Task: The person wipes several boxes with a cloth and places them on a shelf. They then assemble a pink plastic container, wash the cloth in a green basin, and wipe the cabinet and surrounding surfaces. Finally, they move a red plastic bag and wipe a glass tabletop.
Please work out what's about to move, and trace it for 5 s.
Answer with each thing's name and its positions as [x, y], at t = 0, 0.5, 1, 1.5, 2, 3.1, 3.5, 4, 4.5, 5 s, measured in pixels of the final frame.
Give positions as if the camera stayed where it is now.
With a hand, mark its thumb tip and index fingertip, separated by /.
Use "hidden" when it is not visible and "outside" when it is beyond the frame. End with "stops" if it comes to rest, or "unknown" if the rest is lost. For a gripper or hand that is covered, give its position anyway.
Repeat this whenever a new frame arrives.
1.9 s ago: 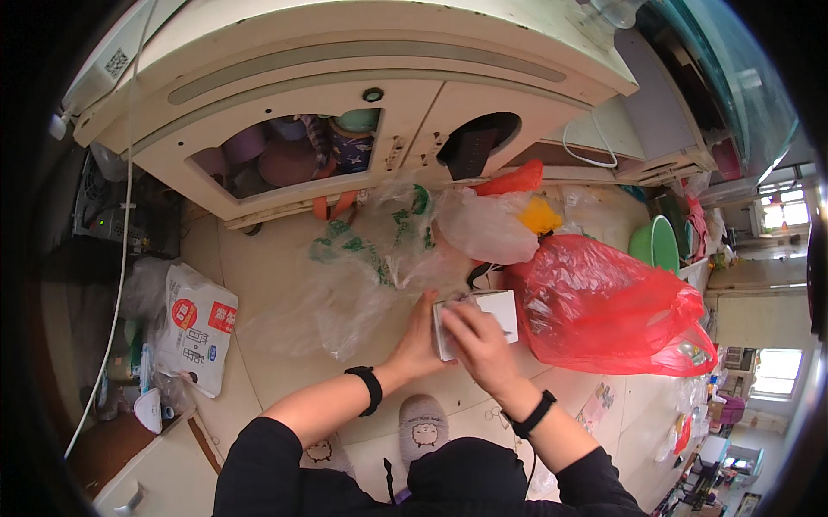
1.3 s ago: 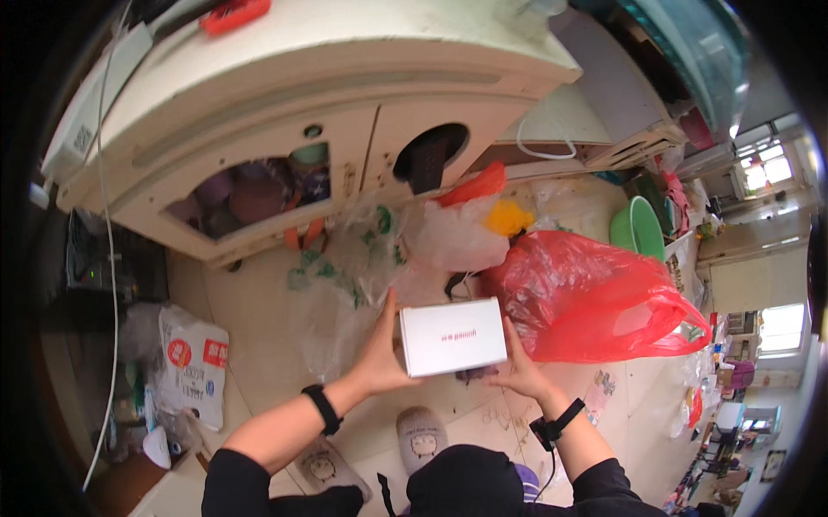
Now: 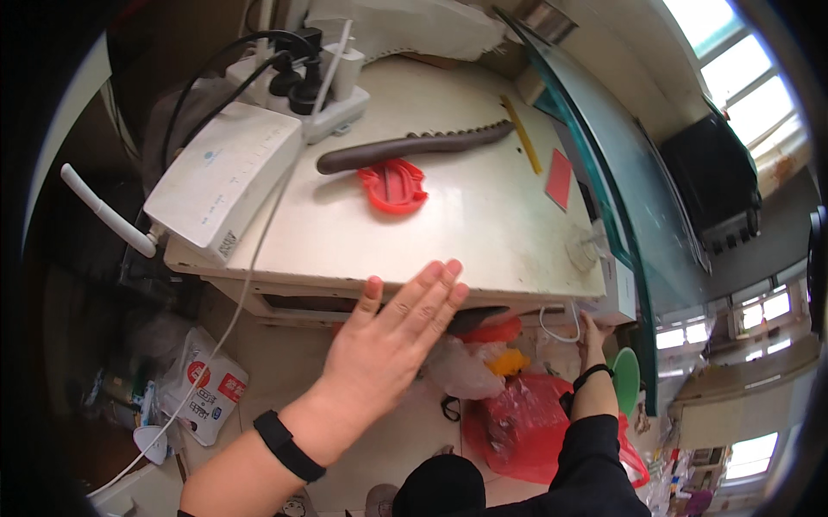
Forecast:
mauve cleaning cloth: [445, 466] [445, 466] [445, 466] [445, 466] [449, 456] hidden hidden [540, 247] [523, 223] [533, 234]
brown knobbed massage stick: [417, 145] [417, 145] [417, 145] [417, 145] [417, 145] [417, 145] [417, 145] [450, 148] [466, 119] [442, 110]
left hand: [408, 343]/[457, 285] [413, 342]/[459, 286] [411, 354]/[458, 289] [401, 373]/[459, 279] [403, 378]/[449, 289] [410, 391]/[452, 291] [438, 278]/[466, 199] [389, 174]/[392, 125] [395, 169]/[383, 159] [336, 189]/[326, 179]
right hand: [581, 310]/[603, 316] [581, 263]/[585, 264] [582, 279]/[593, 279] [479, 437]/[483, 434] [444, 464]/[450, 443] [603, 252]/[607, 241] [590, 282]/[595, 274] [547, 258]/[541, 248] [513, 244]/[502, 223] [533, 241]/[527, 238]

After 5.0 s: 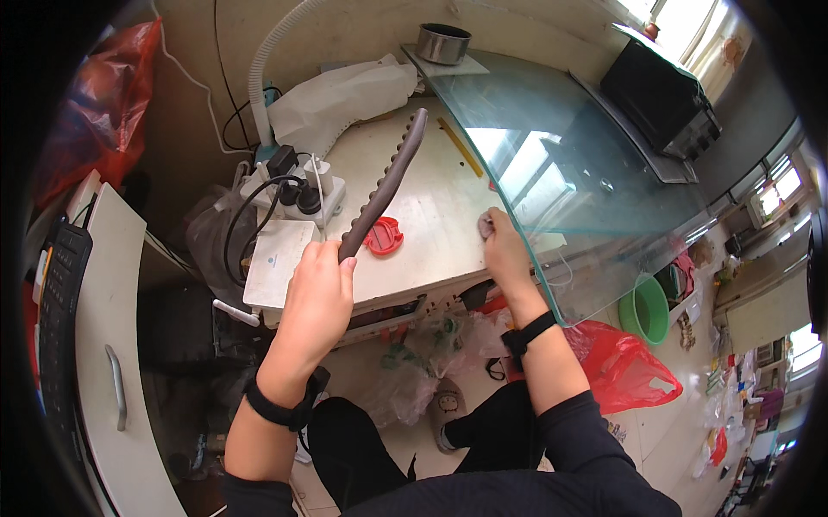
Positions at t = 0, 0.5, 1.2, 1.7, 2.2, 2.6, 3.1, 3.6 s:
mauve cleaning cloth: [486, 225] [468, 210] [463, 220] stops
brown knobbed massage stick: [387, 189] [370, 186] [370, 202] [369, 201] [360, 211] [365, 222] [386, 216] [367, 219]
round red plastic piece: [382, 235] [382, 235] [479, 310] [543, 274] hidden hidden hidden hidden
left hand: [350, 258]/[342, 252] [342, 266]/[333, 255] [345, 282]/[336, 271] [339, 292]/[329, 281] [332, 312]/[320, 296] [338, 315]/[326, 295] [366, 294]/[356, 279] [350, 312]/[337, 294]
right hand: [490, 228]/[485, 228] [427, 233]/[428, 199] [484, 299]/[483, 290] [555, 264]/[543, 266] [538, 257]/[531, 261] [558, 255]/[557, 257] [487, 193]/[490, 168] [498, 176]/[498, 161]

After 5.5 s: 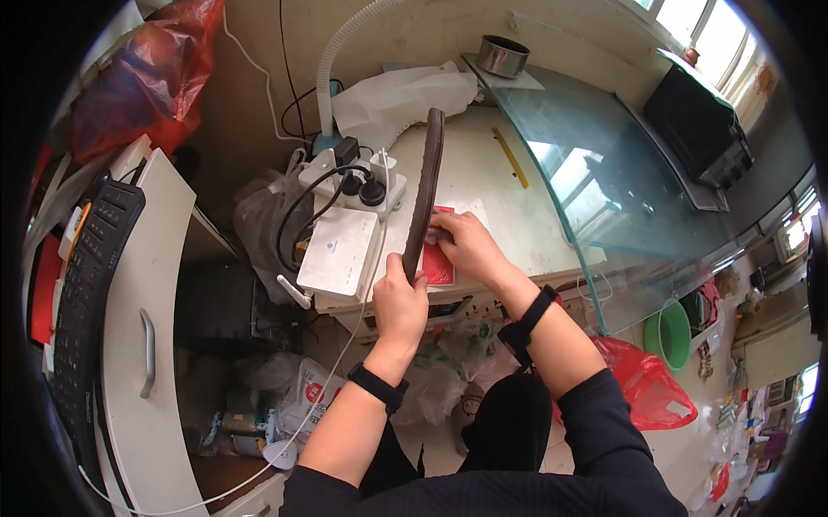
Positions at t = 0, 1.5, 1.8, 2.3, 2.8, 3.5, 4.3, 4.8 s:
mauve cleaning cloth: [439, 231] [452, 234] [457, 257] [429, 273] [482, 273] [473, 249] [454, 259] [454, 259]
brown knobbed massage stick: [426, 196] [462, 186] [474, 208] [469, 206] [474, 204] [451, 180] [466, 201] [419, 207]
flat red packet: [437, 253] [439, 261] [427, 267] [431, 255] [436, 254] [451, 247] [531, 301] [619, 283]
left hand: [422, 277]/[406, 268] [422, 235]/[419, 224] [429, 245]/[425, 232] [418, 248]/[419, 236] [429, 247]/[425, 227] [439, 272]/[410, 250] [498, 314]/[469, 287] [455, 334]/[430, 303]
right hand: [439, 236]/[428, 228] [456, 235]/[442, 226] [463, 262]/[442, 253] [438, 278]/[425, 265] [490, 279]/[479, 264] [472, 255]/[467, 245] [537, 305]/[527, 293] [623, 282]/[616, 282]

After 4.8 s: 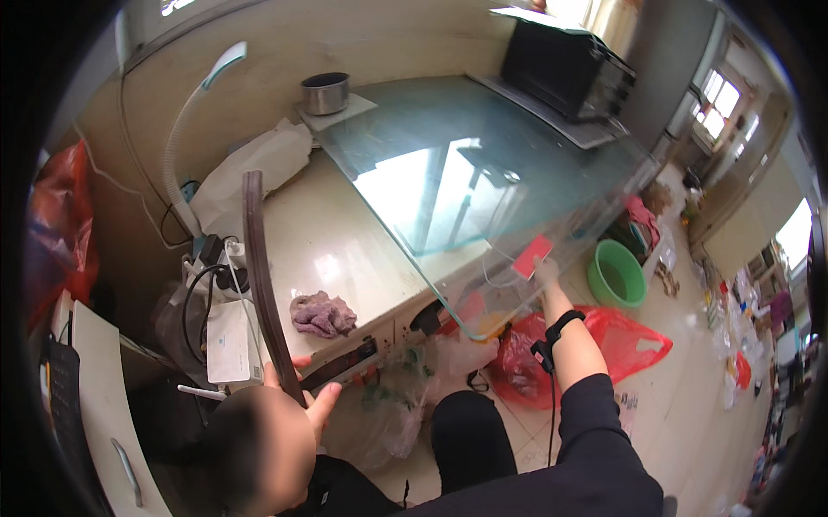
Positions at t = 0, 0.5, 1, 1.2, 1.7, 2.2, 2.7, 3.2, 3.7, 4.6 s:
mauve cleaning cloth: [322, 314] [322, 314] [342, 332] [323, 341] [325, 280] [339, 316] [365, 299] [456, 391] [558, 336] hidden
brown knobbed massage stick: [261, 287] [285, 313] [286, 292] [334, 284] [323, 362] [291, 346] [289, 344] [424, 332] [547, 305] hidden
left hand: [337, 387]/[306, 366] [316, 403]/[305, 383] [309, 373]/[287, 350] [343, 382]/[322, 355] [330, 437]/[307, 408] [315, 422]/[307, 400] [327, 436]/[313, 407] [447, 428]/[417, 385] [410, 369]/[390, 327] [357, 377]/[331, 321]
right hand: [534, 253]/[527, 256] [417, 325]/[418, 316] [352, 311]/[350, 304] [323, 355]/[329, 339] [317, 273]/[328, 270] [341, 319]/[344, 309] [357, 300]/[371, 267] [434, 367]/[426, 363] [550, 312]/[547, 320] [526, 237]/[520, 248]

